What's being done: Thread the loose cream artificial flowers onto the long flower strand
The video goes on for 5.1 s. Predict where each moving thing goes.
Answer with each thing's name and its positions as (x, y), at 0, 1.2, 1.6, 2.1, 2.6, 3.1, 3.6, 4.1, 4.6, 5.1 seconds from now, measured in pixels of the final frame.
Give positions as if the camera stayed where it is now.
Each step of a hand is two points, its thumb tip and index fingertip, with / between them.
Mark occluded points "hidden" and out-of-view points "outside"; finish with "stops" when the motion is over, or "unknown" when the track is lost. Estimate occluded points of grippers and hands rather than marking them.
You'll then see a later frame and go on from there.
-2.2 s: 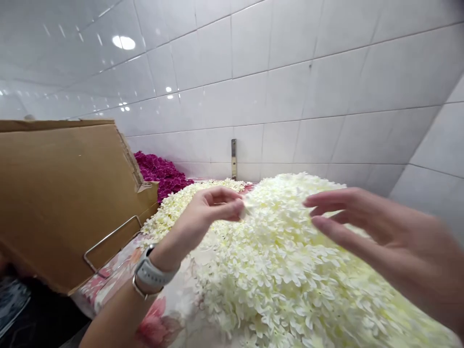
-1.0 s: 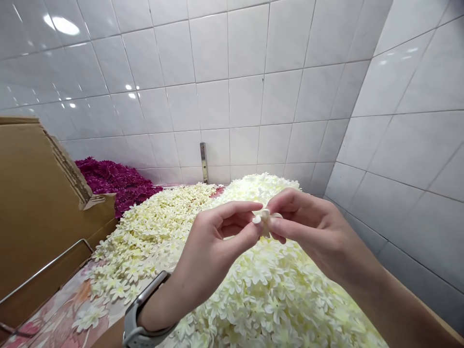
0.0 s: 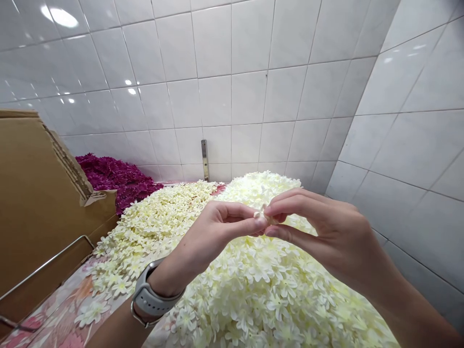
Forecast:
small clump of cream artificial flowers: (262, 217) (265, 211) (266, 208) (273, 198) (265, 205) (259, 206) (259, 209) (268, 210) (264, 200) (260, 207)
left hand: (270, 222)/(275, 233) (269, 216)/(266, 222) (265, 210)/(269, 215) (250, 204)/(250, 213) (266, 211)/(260, 211) (264, 211)/(260, 212) (254, 211)/(257, 215) (268, 214)/(267, 212) (245, 201)/(244, 200) (259, 209)/(259, 214)
right hand: (266, 227)/(270, 225) (265, 230)/(267, 215) (265, 217)/(258, 209) (277, 198)/(277, 200) (268, 206)/(265, 210) (263, 212)/(265, 218) (258, 215)/(252, 218) (263, 217)/(281, 224) (264, 202)/(268, 214) (256, 212)/(261, 221)

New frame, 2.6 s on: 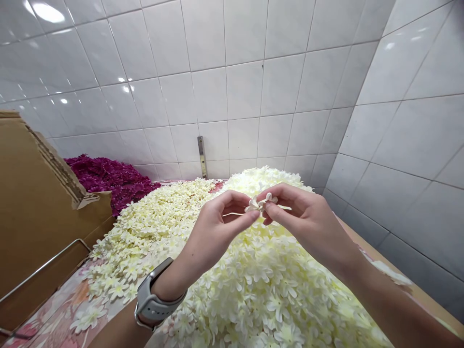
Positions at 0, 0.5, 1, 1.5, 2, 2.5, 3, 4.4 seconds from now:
small clump of cream artificial flowers: (261, 203) (255, 205) (255, 208) (264, 209) (260, 198) (257, 205) (250, 206) (257, 203)
left hand: (262, 209)/(257, 209) (260, 210)/(256, 211) (250, 210)/(253, 215) (264, 213)/(263, 211) (240, 199)/(240, 198) (256, 208)/(255, 212) (243, 203)/(245, 210) (263, 212)/(264, 210)
right hand: (265, 204)/(262, 209) (259, 211)/(262, 217) (254, 214)/(248, 217) (259, 217)/(279, 223) (260, 200)/(266, 212) (252, 211)/(258, 219) (254, 209)/(258, 217) (259, 199)/(258, 211)

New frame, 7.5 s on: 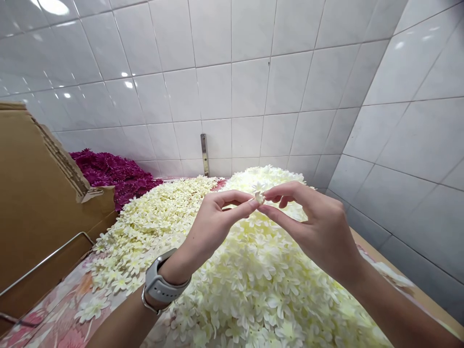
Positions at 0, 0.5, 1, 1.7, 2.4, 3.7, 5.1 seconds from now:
small clump of cream artificial flowers: (259, 196) (259, 201) (268, 202) (266, 203) (259, 202) (259, 204) (257, 196)
left hand: (263, 204)/(265, 206) (262, 207)/(264, 213) (266, 207)/(264, 205) (256, 201)/(256, 210) (256, 203)/(258, 209) (267, 211)/(255, 201) (254, 198)/(252, 202)
right hand: (265, 205)/(267, 206) (260, 206)/(262, 211) (263, 208)/(272, 212) (260, 211)/(271, 213) (258, 210)/(261, 216) (258, 209)/(263, 216) (262, 196)/(269, 203)

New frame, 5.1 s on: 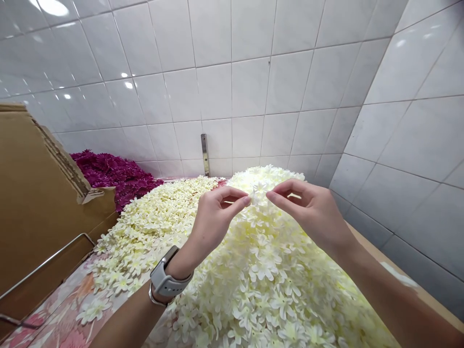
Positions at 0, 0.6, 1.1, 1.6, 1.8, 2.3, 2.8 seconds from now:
left hand: (255, 198)/(253, 202) (255, 201)/(255, 208) (255, 201)/(255, 208) (255, 203)/(255, 212) (248, 200)/(250, 208) (227, 198)/(233, 193) (225, 240)/(228, 236)
right hand: (263, 196)/(271, 203) (265, 200)/(266, 210) (257, 200)/(258, 207) (261, 201)/(262, 214) (266, 195)/(270, 211) (315, 181)/(308, 179) outside

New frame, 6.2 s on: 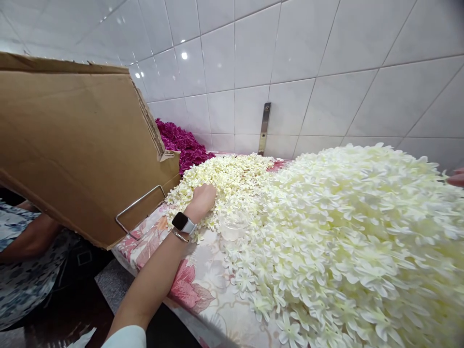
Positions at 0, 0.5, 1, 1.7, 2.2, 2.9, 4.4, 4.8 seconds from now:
small clump of cream artificial flowers: hidden hidden (253, 173) outside (460, 198) (439, 180) (409, 181) (441, 197)

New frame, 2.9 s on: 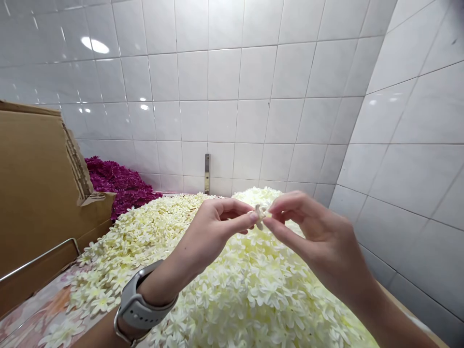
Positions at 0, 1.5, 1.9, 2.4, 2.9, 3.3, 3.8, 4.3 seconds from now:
small clump of cream artificial flowers: (261, 215) (257, 215) (268, 224) (257, 212) (258, 213) (255, 220) (235, 199) (238, 204)
left hand: (265, 218)/(266, 225) (263, 213)/(263, 220) (270, 230)/(268, 235) (262, 216)/(262, 224) (262, 216)/(261, 224) (256, 220)/(254, 230) (232, 203)/(231, 211) (237, 206)/(236, 213)
right hand: (266, 218)/(271, 217) (264, 219)/(264, 223) (276, 217)/(271, 225) (262, 223)/(252, 211) (259, 221)/(248, 208) (256, 217)/(251, 221) (281, 201)/(284, 204) (280, 204)/(276, 202)

